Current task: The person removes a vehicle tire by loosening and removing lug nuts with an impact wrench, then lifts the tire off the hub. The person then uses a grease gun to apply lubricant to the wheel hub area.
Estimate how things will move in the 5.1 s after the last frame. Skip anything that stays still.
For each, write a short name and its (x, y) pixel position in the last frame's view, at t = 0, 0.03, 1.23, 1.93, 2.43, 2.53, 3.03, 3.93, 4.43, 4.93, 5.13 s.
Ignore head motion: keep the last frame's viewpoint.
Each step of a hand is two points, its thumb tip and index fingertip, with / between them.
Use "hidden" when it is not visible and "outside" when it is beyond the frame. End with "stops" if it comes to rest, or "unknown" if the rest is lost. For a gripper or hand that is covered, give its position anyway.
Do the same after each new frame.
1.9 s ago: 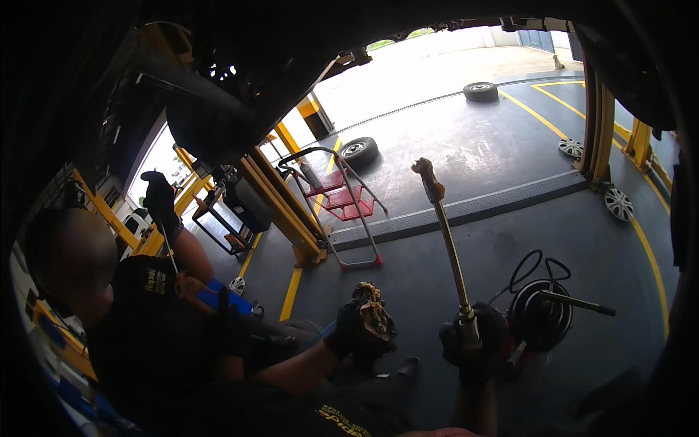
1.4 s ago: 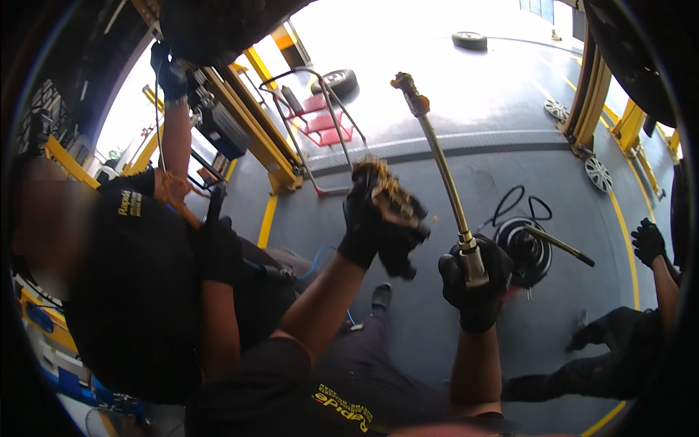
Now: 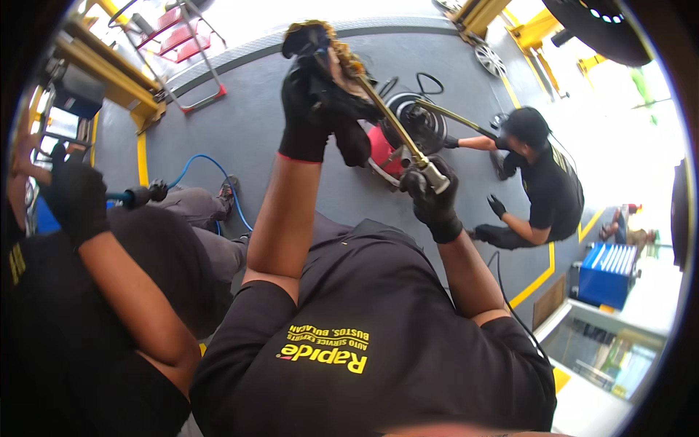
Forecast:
grease gun with long metal nozzle: (423, 164) (422, 167) (479, 194) (488, 197) (413, 100) (411, 99) (433, 138) (427, 147) (431, 142) stops
black rag: (345, 122) (345, 125) (350, 145) (383, 145) (380, 124) (375, 131) (305, 195) (309, 206) (283, 202) (306, 207) (294, 212)
grease-smeared scrap: (341, 60) (340, 62) (361, 98) (412, 124) stops
left hand: (328, 65)/(330, 54) (338, 70)/(334, 55) (342, 90)/(359, 82) (378, 108)/(391, 119) (347, 83)/(380, 90) (351, 91)/(382, 95) (302, 207)/(309, 184) (309, 212)/(305, 211) (282, 206)/(284, 202) (309, 212)/(305, 211) (289, 195)/(291, 195)
right hand: (404, 176)/(410, 172) (402, 178)/(410, 175) (474, 194)/(461, 205) (485, 196)/(474, 207) (382, 114)/(396, 114) (379, 113)/(394, 112) (405, 149)/(401, 140) (402, 153)/(410, 156) stops

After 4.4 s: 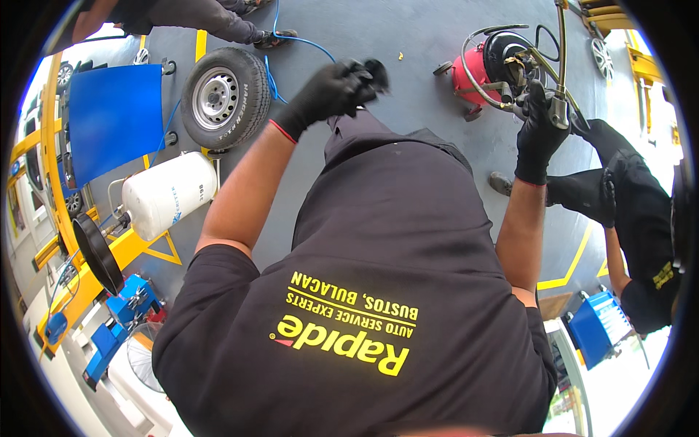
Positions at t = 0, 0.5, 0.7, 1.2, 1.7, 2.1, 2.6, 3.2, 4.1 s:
black rag: (367, 80) (388, 96) (372, 97) (367, 61) (375, 67) (415, 110) (396, 109) (401, 110) (313, 75)
left hand: (365, 83)/(368, 80) (391, 103)/(385, 100) (373, 76)/(375, 78) (356, 46)/(364, 32) (364, 46)/(364, 21) (391, 109)/(396, 98) (373, 112)/(374, 102) (391, 110)/(390, 101) (303, 70)/(313, 64)
right hand: (532, 85)/(534, 94) (527, 83)/(533, 91) (529, 85)/(534, 92) (531, 88)/(532, 81) (532, 88)/(528, 92) (526, 91)/(526, 87) (526, 87)/(526, 85) (531, 83)/(533, 80) (530, 77)/(530, 78)

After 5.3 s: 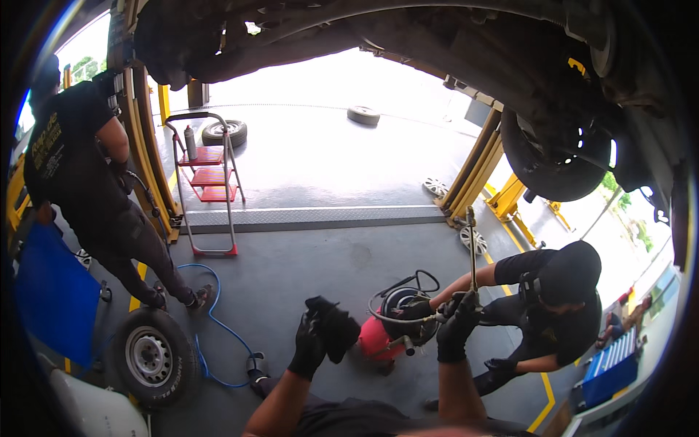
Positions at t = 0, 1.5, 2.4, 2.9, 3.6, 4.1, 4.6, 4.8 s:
grease gun with long metal nozzle: (473, 293) (407, 140) (410, 128) (416, 118) (396, 112) (390, 119) (406, 121) (397, 117)
black rag: (335, 328) (218, 248) (251, 249) (286, 161) (282, 166) (271, 163) (290, 175) (276, 164)
left hand: (314, 311)/(325, 315) (209, 233)/(218, 236) (246, 236)/(254, 242) (268, 144)/(286, 147) (270, 129)/(281, 137) (275, 145)/(287, 144) (282, 146)/(297, 142) (276, 131)/(286, 138)
right hand: (466, 291)/(454, 299) (388, 133)/(392, 145) (386, 129)/(386, 143) (402, 114)/(403, 134) (385, 110)/(381, 129) (377, 113)/(375, 125) (404, 116)/(385, 120) (404, 232)/(410, 232)

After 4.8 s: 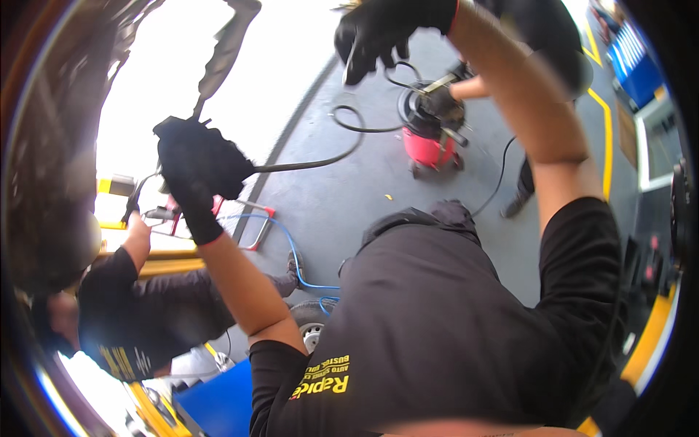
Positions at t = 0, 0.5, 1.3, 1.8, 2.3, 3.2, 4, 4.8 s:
grease gun with long metal nozzle: (238, 7) (237, 3) outside (246, 14) (218, 18) (201, 28) (224, 21) (225, 20)
black rag: (210, 158) (211, 156) (205, 138) (199, 127) (174, 130) (204, 124) (218, 129) (217, 128)
left hand: (177, 146)/(189, 136) (178, 145)/(190, 134) (206, 118)/(203, 119) (176, 112)/(188, 110) (175, 118)/(173, 116) (201, 130)/(198, 128) (214, 130)/(204, 125) (209, 134)/(207, 123)
right hand: (361, 78)/(365, 69) (498, 248)/(507, 235) (495, 228)/(495, 223) (434, 115)/(430, 101) (204, 26)/(217, 28) (213, 18)/(217, 34) (239, 15)/(244, 29) (245, 13)/(244, 28)

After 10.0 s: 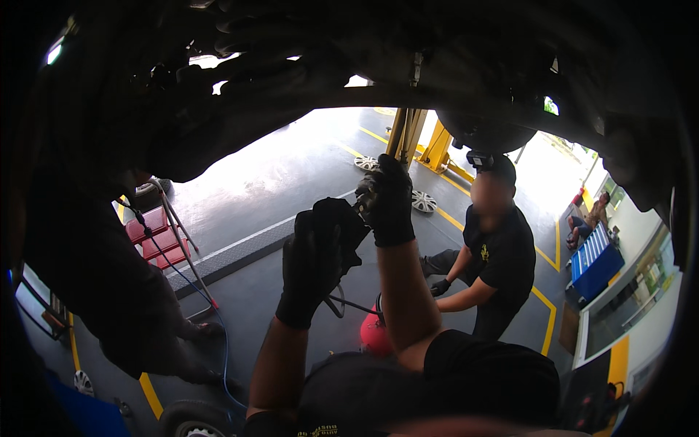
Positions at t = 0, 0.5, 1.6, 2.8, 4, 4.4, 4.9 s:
grease gun with long metal nozzle: (399, 164) (390, 163) (395, 158) (396, 217) (391, 174) (381, 167) (368, 167)
black rag: (340, 229) (341, 230) (338, 222) (330, 269) (324, 248) (321, 242) (311, 246)
left hand: (337, 226)/(336, 212) (335, 233)/(337, 215) (348, 235)/(340, 214) (349, 272)/(339, 267) (335, 253)/(326, 244) (338, 248)/(327, 238) (323, 253)/(313, 237)
right hand: (384, 159)/(389, 176) (378, 159)/(388, 178) (389, 156)/(385, 171) (395, 210)/(391, 225) (377, 178)/(379, 195) (373, 169)/(372, 186) (352, 164)/(360, 181)

